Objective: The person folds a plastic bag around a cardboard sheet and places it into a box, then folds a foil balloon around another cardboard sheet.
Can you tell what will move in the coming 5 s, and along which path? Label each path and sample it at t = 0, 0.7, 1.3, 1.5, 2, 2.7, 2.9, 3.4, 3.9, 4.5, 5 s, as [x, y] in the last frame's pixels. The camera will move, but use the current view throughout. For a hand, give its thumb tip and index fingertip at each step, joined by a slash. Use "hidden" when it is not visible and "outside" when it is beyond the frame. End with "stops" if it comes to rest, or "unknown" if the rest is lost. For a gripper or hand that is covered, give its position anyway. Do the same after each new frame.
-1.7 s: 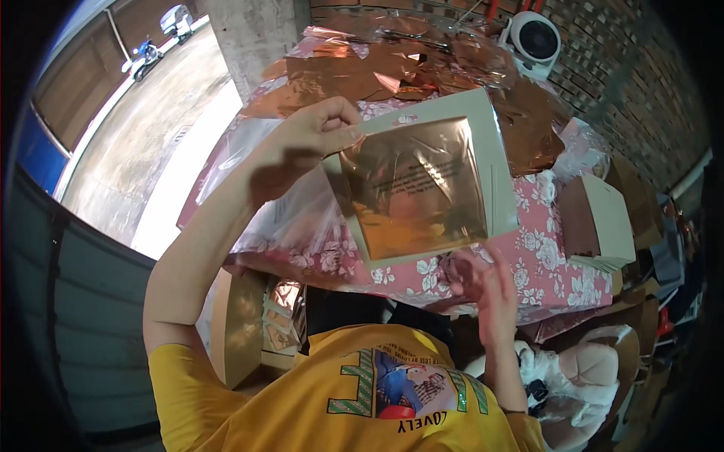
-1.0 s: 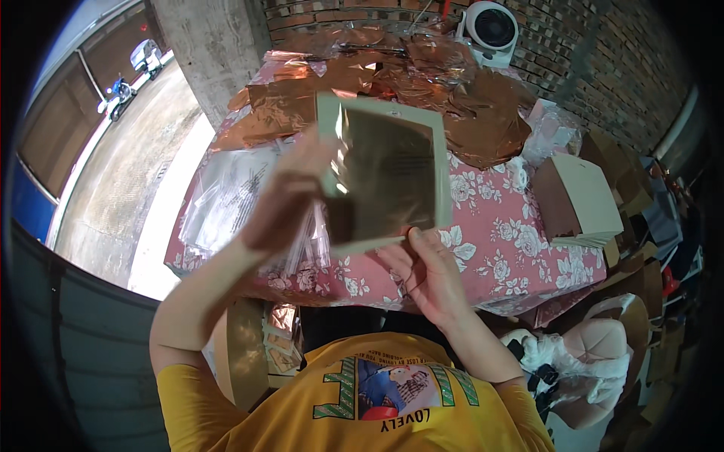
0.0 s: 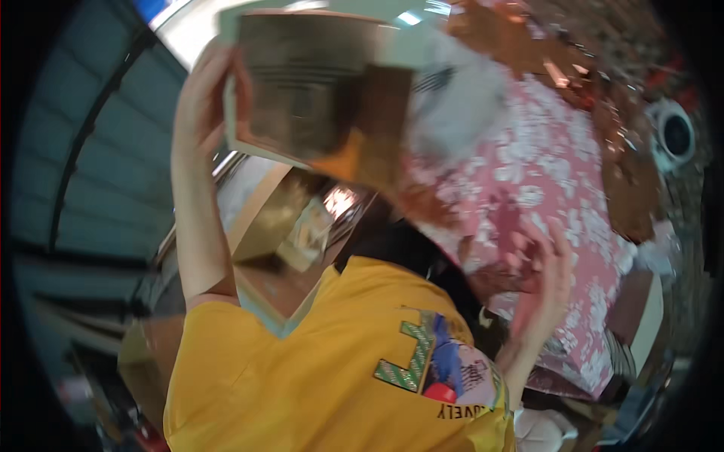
bagged foil balloon with cardboard sheet: [317, 96] [318, 226] stops
copper foil letter A balloon: [586, 87] [586, 87] [586, 87] [575, 81] [584, 93] [563, 128] [552, 148] [534, 187] [519, 180] stops
copper foil letter balloon: [490, 33] [490, 33] [490, 33] [490, 33] [490, 33] [490, 33] [490, 33] [490, 33] [490, 33] [468, 30] [474, 29]
left hand: [226, 55]/[240, 54] [291, 212]/[292, 213] [216, 107]/[219, 98] [378, 20]/[389, 13] [543, 78]/[547, 54] [514, 121]/[518, 110] [502, 151]/[509, 135] [485, 201]/[504, 171] [438, 40]/[433, 40] [461, 9]/[450, 30] [483, 1]/[466, 22]
right hand: [551, 252]/[545, 220] [529, 268]/[524, 251] [588, 158]/[601, 147] [580, 134]/[590, 129] [614, 104]/[626, 103] [590, 238]/[591, 218] [575, 260]/[582, 238] [553, 294]/[575, 274] [490, 52]/[493, 41] [481, 51]/[483, 53] [484, 51]/[486, 51]

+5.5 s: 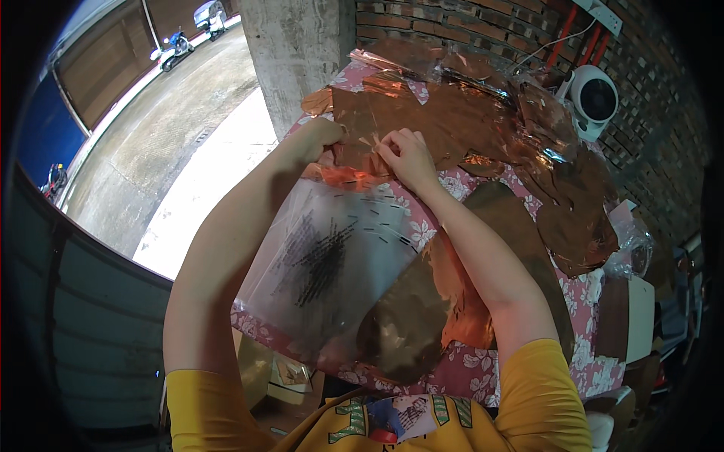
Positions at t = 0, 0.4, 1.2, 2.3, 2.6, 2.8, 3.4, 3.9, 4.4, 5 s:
copper foil letter balloon: [364, 130] [369, 130] [388, 123] [445, 79] [478, 54] [543, 84] [515, 267] [480, 297] [460, 313] [460, 309]
left hand: [352, 135]/[351, 139] [364, 125]/[360, 135] [347, 101]/[364, 113] [426, 126]/[417, 107] [427, 116]/[416, 96] [412, 121]/[407, 100] [469, 250]/[458, 249] [512, 283]/[479, 290] [464, 306]/[458, 310] [465, 308]/[454, 315]
right hand: [383, 147]/[390, 146] [382, 152]/[388, 140] [382, 143]/[398, 113] [486, 47]/[484, 41] [565, 34]/[564, 34] [615, 65]/[615, 73] [529, 302]/[543, 301] [495, 325]/[511, 312] [507, 311]/[504, 310] [498, 320]/[504, 319]

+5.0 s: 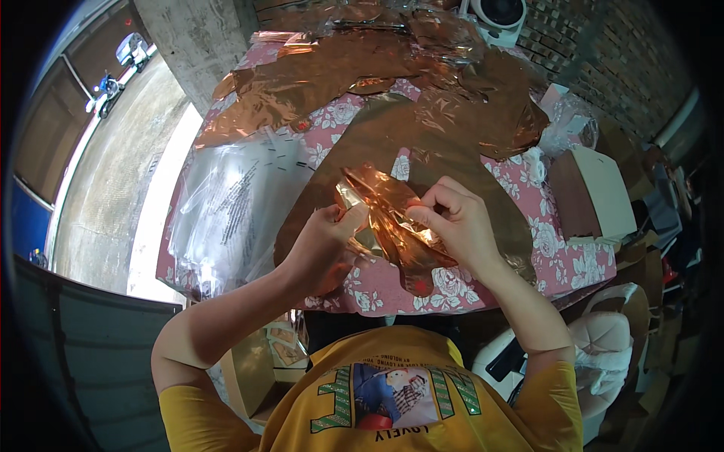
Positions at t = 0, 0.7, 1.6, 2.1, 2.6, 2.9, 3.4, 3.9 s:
copper foil letter balloon: [385, 220] [371, 243] [366, 247] [363, 250] [367, 244] [372, 240] stops
copper foil letter balloon: [360, 64] [360, 64] [360, 64] [360, 64] [360, 64] [360, 64] [374, 59] [372, 58]
left hand: [368, 208]/[369, 222] [354, 232]/[355, 217] [291, 251]/[299, 231] [288, 269]/[293, 254] [327, 114]/[329, 102] [358, 90]/[361, 82] [357, 93]/[366, 84] [362, 93]/[372, 82]
right hand: [414, 214]/[423, 213] [405, 329]/[401, 270] [400, 319]/[388, 272] [405, 325]/[396, 277] stops

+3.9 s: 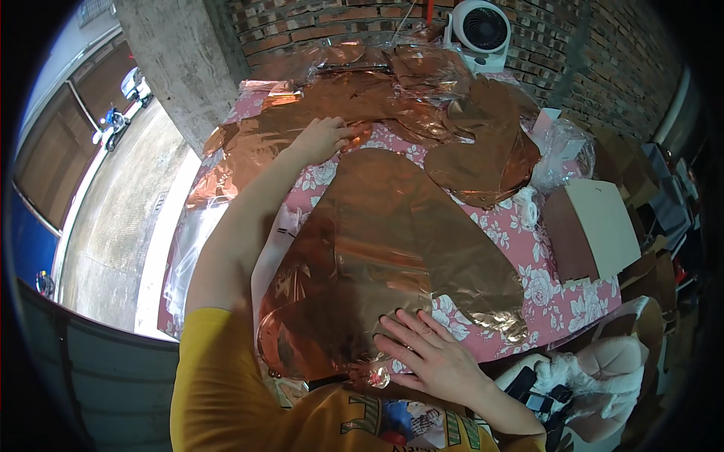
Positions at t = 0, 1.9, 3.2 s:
copper foil letter balloon: [351, 107] [359, 297] [361, 283]
left hand: [343, 144]/[353, 132] [358, 373]/[369, 345] [347, 358]/[360, 332]

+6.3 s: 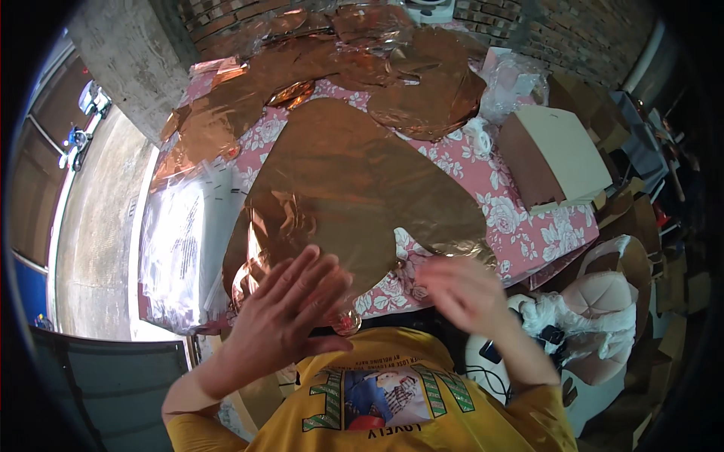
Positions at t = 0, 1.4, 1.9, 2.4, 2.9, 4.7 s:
rounded copper foil balloon: [428, 90] [422, 77] [434, 65] [491, 18] [534, 11] [350, 16]
left hand: [348, 344]/[345, 276] [413, 78]/[409, 81] [428, 83]/[422, 77] [457, 111]/[444, 100] [463, 82]/[450, 58] [227, 66]/[254, 82]
right hand: [430, 281]/[421, 269] [411, 94]/[412, 88] [449, 31]/[454, 38] outside outside outside

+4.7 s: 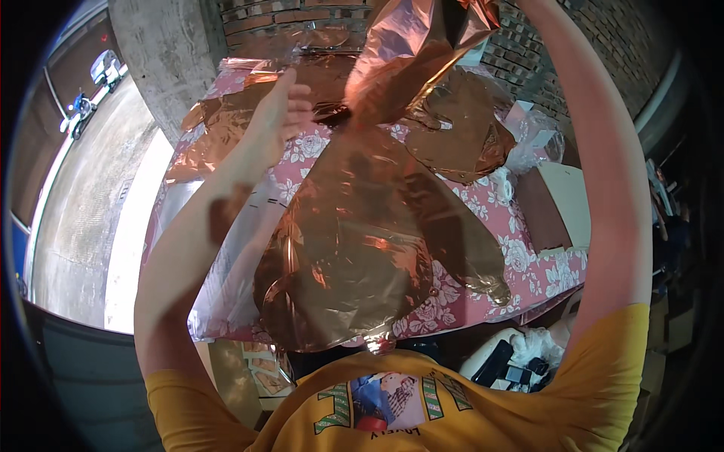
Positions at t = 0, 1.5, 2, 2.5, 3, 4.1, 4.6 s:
rounded copper foil balloon: [413, 51] [354, 246] [352, 244] [351, 247] [354, 247] [362, 257] [354, 255]
left hand: [293, 68]/[309, 91] [322, 176]/[329, 173] [320, 172]/[326, 173] [311, 174]/[311, 168] [309, 173]/[306, 165] [324, 208]/[333, 190] [370, 273]/[395, 249]
right hand: outside [376, 308]/[364, 283] [362, 320]/[349, 297] [358, 318]/[345, 295] [361, 316]/[350, 294] [478, 277]/[474, 263] [446, 256]/[441, 244]

